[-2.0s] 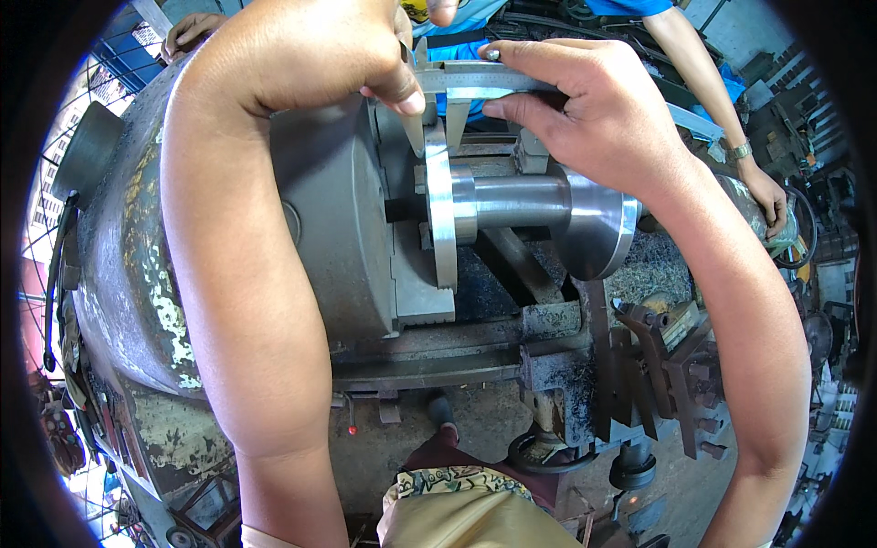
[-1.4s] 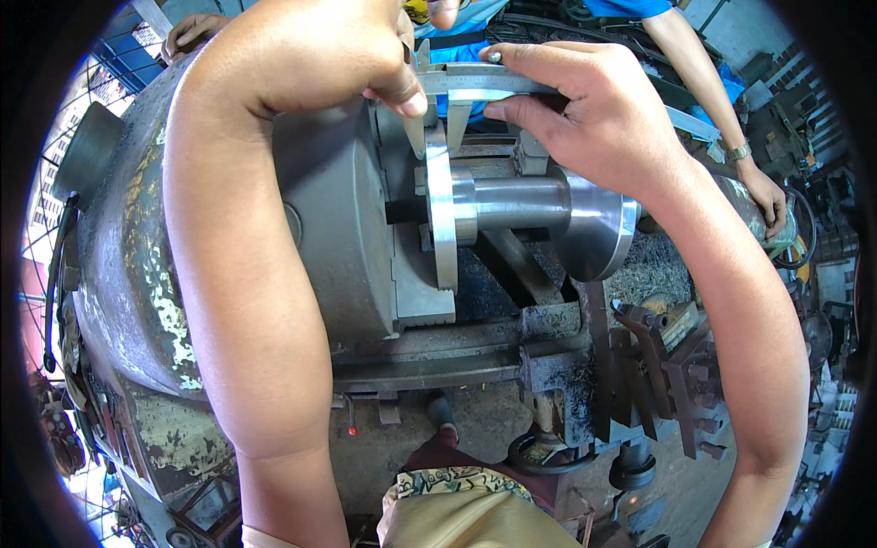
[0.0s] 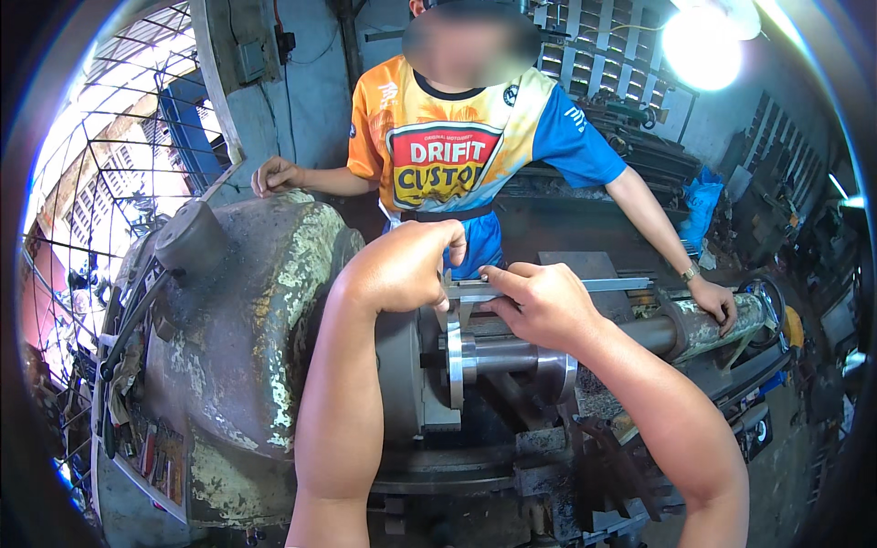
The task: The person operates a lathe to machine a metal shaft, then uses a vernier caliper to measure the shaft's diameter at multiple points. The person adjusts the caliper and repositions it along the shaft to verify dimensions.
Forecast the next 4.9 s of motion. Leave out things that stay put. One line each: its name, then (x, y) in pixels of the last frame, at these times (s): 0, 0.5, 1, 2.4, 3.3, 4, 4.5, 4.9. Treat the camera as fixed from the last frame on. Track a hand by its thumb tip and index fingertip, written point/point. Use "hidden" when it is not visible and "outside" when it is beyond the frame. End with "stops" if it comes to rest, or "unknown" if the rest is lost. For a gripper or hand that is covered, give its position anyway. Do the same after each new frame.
steel vernier caliper: (485, 290) (488, 293) (489, 294) (492, 293) (487, 308) stops

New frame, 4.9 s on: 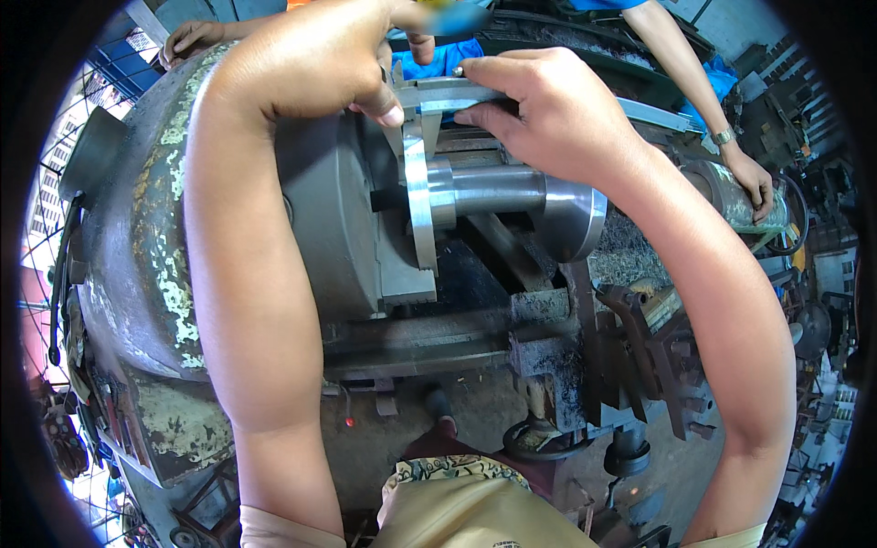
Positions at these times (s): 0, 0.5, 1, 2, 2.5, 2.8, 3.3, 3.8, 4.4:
steel vernier caliper: (474, 92) (472, 91) (469, 90) (477, 62) outside outside outside outside hidden
left hand: (386, 118)/(415, 65) (386, 119)/(414, 67) (394, 122)/(414, 69) (402, 89)/(418, 49) (393, 11)/(401, 6) (371, 18)/(373, 16) (371, 3)/(372, 4) outside/(398, 7) outside/(427, 4)
right hand: (470, 106)/(472, 88) (472, 108)/(472, 88) (472, 109)/(471, 87) (476, 92)/(486, 68) (538, 32)/outside (536, 41)/(558, 28) (509, 91)/(509, 58) (521, 62)/(522, 27) (525, 61)/(530, 28)

